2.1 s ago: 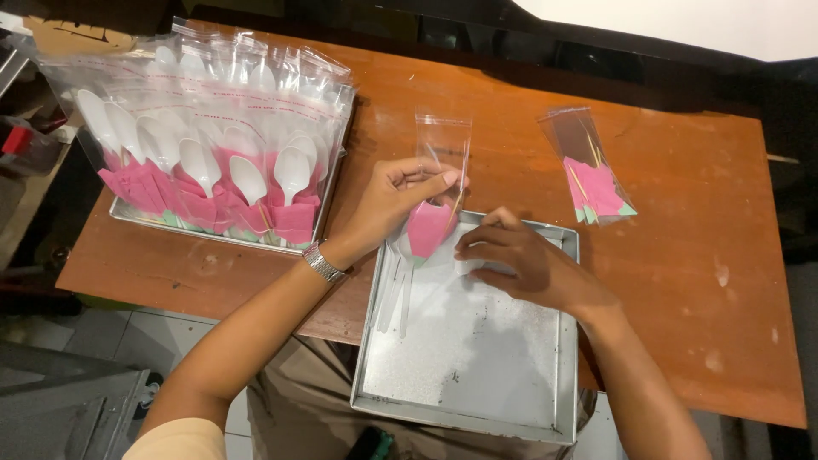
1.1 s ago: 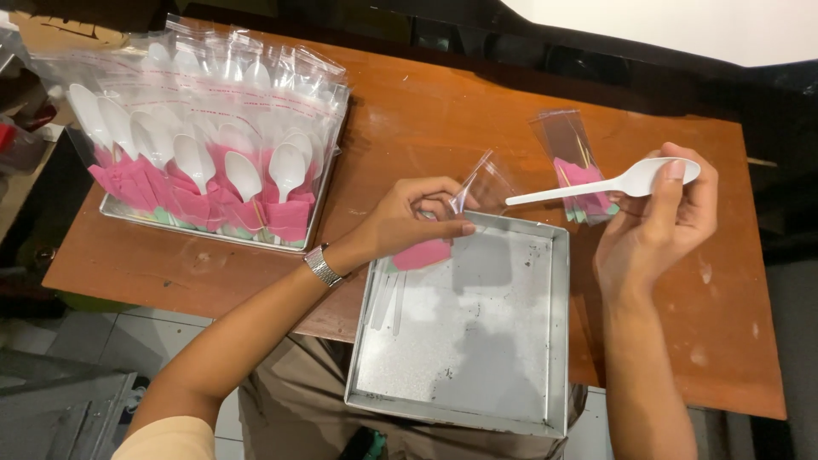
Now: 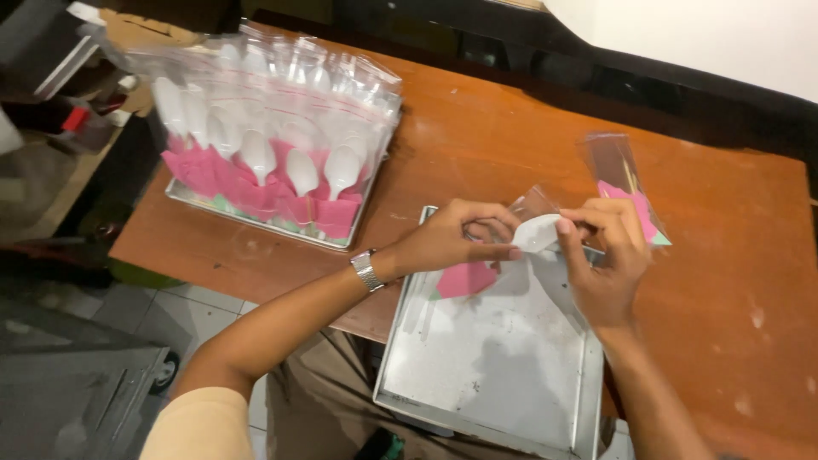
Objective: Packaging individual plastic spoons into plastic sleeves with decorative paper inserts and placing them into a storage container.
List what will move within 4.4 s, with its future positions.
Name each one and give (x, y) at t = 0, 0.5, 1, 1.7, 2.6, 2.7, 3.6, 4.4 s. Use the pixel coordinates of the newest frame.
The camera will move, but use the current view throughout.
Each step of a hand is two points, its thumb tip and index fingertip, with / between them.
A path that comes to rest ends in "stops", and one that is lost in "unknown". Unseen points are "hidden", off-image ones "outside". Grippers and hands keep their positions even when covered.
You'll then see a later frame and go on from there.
clear sleeve with pink paper insert: (492, 250) (432, 217) (157, 143) (171, 156) stops
white plastic spoon: (515, 244) (427, 224) (147, 142) (162, 153) (178, 168) stops
clear sleeve with pink paper insert: hidden hidden hidden hidden (622, 197) (620, 195) (629, 186) (450, 175)
left hand: (517, 262)/(524, 238) (435, 222)/(441, 198) (137, 126)/(136, 137) (173, 163)/(166, 151) (410, 281)/(414, 277) (467, 268)/(462, 263) (515, 197)/(530, 187) (467, 142)/(465, 119)
right hand: (558, 218)/(565, 212) (626, 224)/(603, 182) (596, 231)/(570, 198) (587, 231)/(561, 202) (652, 180)/(647, 182) (628, 196)/(635, 191) (606, 190)/(609, 193) (484, 294)/(457, 277)

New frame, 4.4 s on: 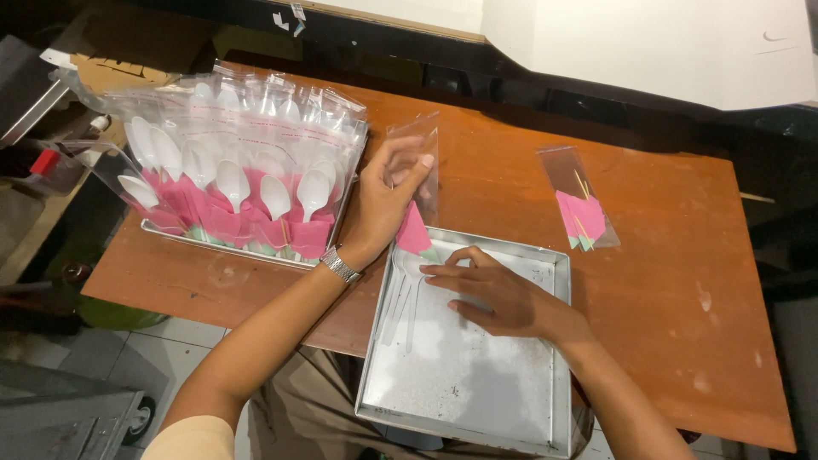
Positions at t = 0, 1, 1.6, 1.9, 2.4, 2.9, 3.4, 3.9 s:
clear sleeve with pink paper insert: (413, 192) (446, 228) (456, 268) (454, 269) (472, 269) (446, 259) (456, 249) (457, 260)
white plastic spoon: (409, 291) (494, 309) (594, 204) (570, 219) (550, 224) (545, 213) (541, 213) (501, 234)
left hand: (426, 161)/(422, 140) (468, 208)/(476, 198) (489, 266)/(488, 269) (491, 274)/(494, 266) (482, 247)/(500, 243) (476, 229)/(490, 223) (474, 217)/(508, 225) (488, 241)/(514, 255)
right hand: (453, 300)/(426, 286) (505, 274)/(499, 271) (647, 192)/(633, 186) (619, 197)/(605, 184) (602, 197)/(583, 187) (594, 194)/(579, 179) (589, 195)/(577, 182) (542, 208)/(539, 198)

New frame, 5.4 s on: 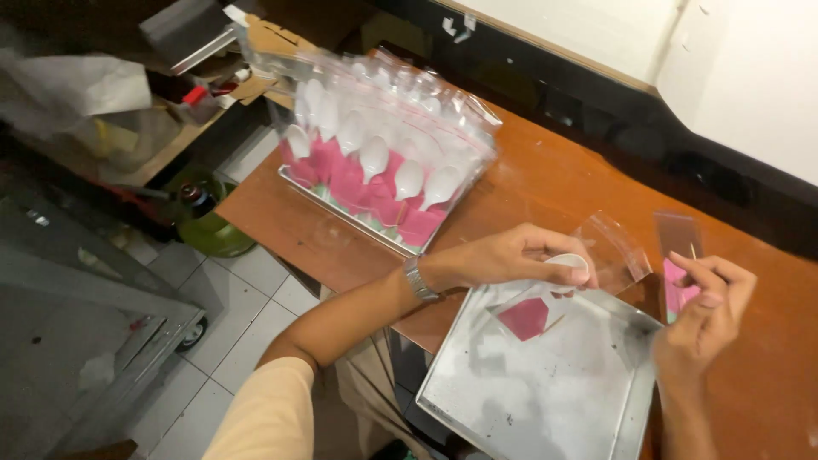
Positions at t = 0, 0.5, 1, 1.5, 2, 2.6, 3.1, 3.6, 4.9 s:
clear sleeve with pink paper insert: (562, 284) (309, 151) (303, 159) (323, 167) (338, 162) (327, 145) stops
white plastic spoon: (547, 284) (303, 163) (304, 171) (321, 174) (336, 170) (330, 159) stops
clear sleeve with pink paper insert: hidden hidden hidden hidden hidden hidden (685, 267) (689, 270) (601, 260)
left hand: (582, 279)/(587, 290) (322, 136)/(310, 127) (319, 147)/(311, 138) (313, 154)/(313, 145) (338, 175)/(306, 153) (327, 163)/(319, 160) (350, 197)/(335, 170) (627, 274)/(624, 286) (622, 233)/(630, 233)
right hand: (712, 297)/(677, 256) (662, 291)/(643, 263) (661, 285)/(640, 265) (659, 286)/(635, 267) (657, 285)/(636, 266) (768, 285)/(721, 272) (672, 292)/(688, 280) (689, 273)/(695, 281) (607, 291)/(600, 282)

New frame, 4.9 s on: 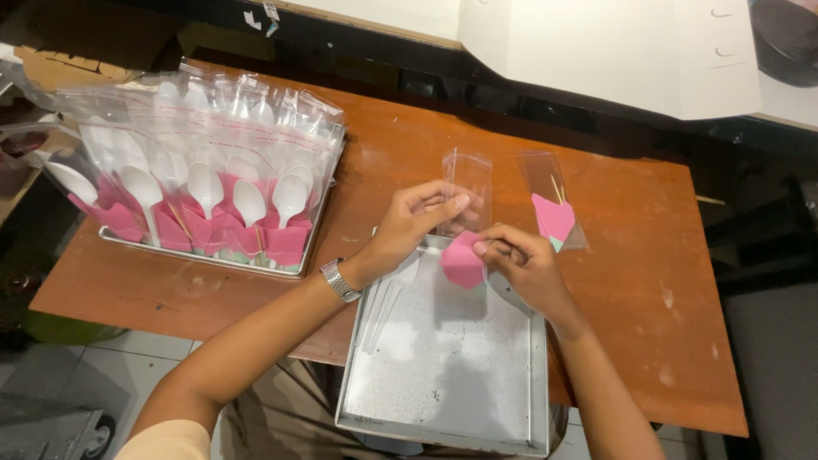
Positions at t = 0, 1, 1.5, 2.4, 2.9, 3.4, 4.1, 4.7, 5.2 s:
clear sleeve with pink paper insert: (465, 224) (424, 211) (463, 223) (476, 232) (480, 249) (478, 261) (475, 255) (469, 247) (152, 205)
white plastic spoon: (392, 294) (431, 311) (549, 266) (593, 223) (534, 232) (515, 248) (492, 262) (467, 264) (180, 215)
left hand: (469, 195)/(479, 191) (419, 168)/(429, 171) (474, 222)/(477, 207) (490, 244)/(490, 229) (492, 254)/(501, 236) (484, 248)/(504, 235) (483, 233)/(508, 227) (469, 255)/(484, 242) (142, 192)/(110, 191)
right hand: (482, 248)/(475, 242) (453, 293)/(442, 284) (577, 230)/(569, 222) (642, 213)/(646, 219) (563, 214)/(569, 205) (546, 210)/(547, 190) (535, 209)/(528, 206) (597, 210)/(561, 197) (555, 214)/(525, 213)

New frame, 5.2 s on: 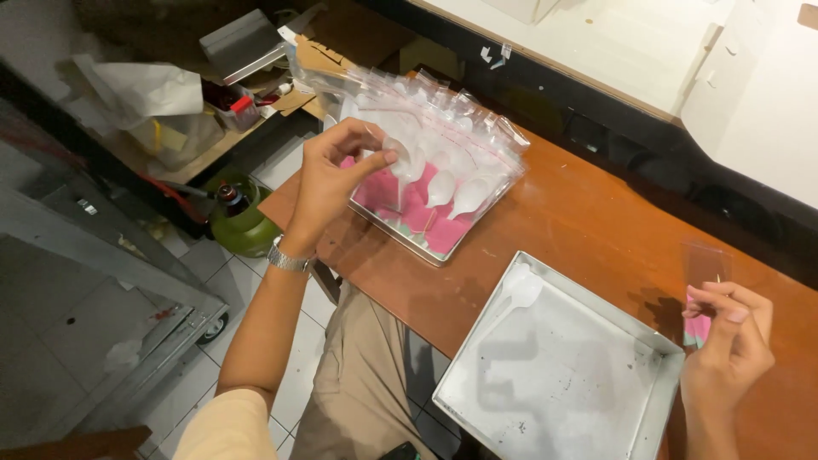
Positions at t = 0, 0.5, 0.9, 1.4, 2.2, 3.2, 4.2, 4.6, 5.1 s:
clear sleeve with pink paper insert: hidden hidden hidden (709, 294) (599, 264) (593, 245) (603, 301) (603, 301) (601, 309)
white plastic spoon: (507, 308) (507, 308) (507, 308) (507, 308) (507, 308) (542, 348) (776, 330) (775, 335) (650, 315)
left hand: (398, 154)/(382, 147) (391, 173)/(381, 161) (407, 198)/(398, 189) (618, 285)/(609, 277) (615, 257)/(634, 238) (605, 221)/(621, 233) (636, 308)/(628, 310) (625, 311)/(630, 306) (629, 320)/(639, 322)
right hand: (735, 303)/(691, 293) (728, 302)/(683, 293) (810, 313)/(765, 301) (688, 318)/(698, 317) (605, 312)/(576, 304) (579, 343)/(582, 340) outside outside (688, 299)/(719, 292)

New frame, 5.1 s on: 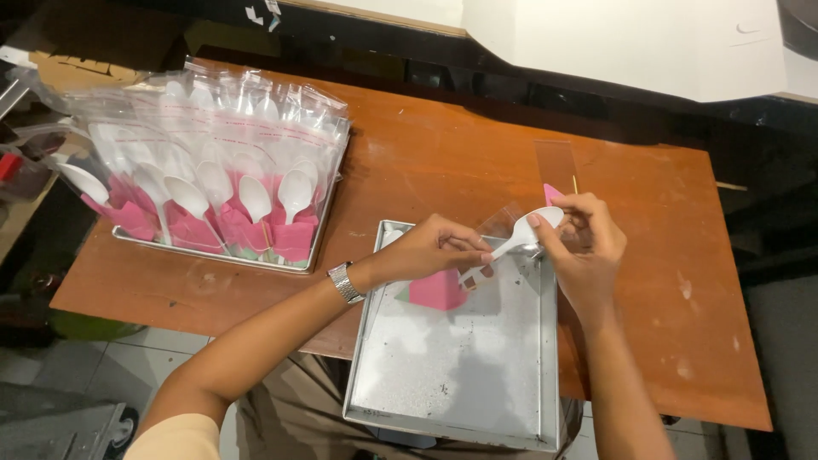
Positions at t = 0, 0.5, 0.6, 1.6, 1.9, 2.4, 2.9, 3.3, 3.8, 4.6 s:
clear sleeve with pink paper insert: (464, 262) (464, 263) (464, 263) (223, 234) (201, 212) stops
white plastic spoon: (510, 244) (484, 250) (472, 252) (226, 229) (205, 220) stops
clear sleeve with pink paper insert: (557, 183) (557, 183) (557, 183) (557, 183) (557, 183) (568, 192) (494, 172) (426, 160) (417, 162) (449, 195)
white plastic spoon: (384, 280) (384, 280) (384, 280) (384, 280) (384, 280) (384, 280) (384, 280) (384, 280) (440, 264) (541, 234)
left hand: (491, 261)/(502, 256) (490, 257)/(503, 252) (487, 253)/(496, 249) (228, 218)/(217, 198) (208, 199)/(146, 182) (351, 264)/(346, 268) (496, 205)/(493, 159) (437, 181)/(428, 128) (429, 153)/(445, 141) (419, 158)/(485, 184)
right hand: (535, 215)/(556, 199) (510, 214)/(527, 215) (519, 218)/(501, 215) (587, 214)/(546, 205) (590, 193)/(593, 190) (574, 228)/(594, 198) (484, 245)/(484, 227) (415, 258)/(425, 258) (395, 262)/(401, 251) (556, 193)/(554, 178)

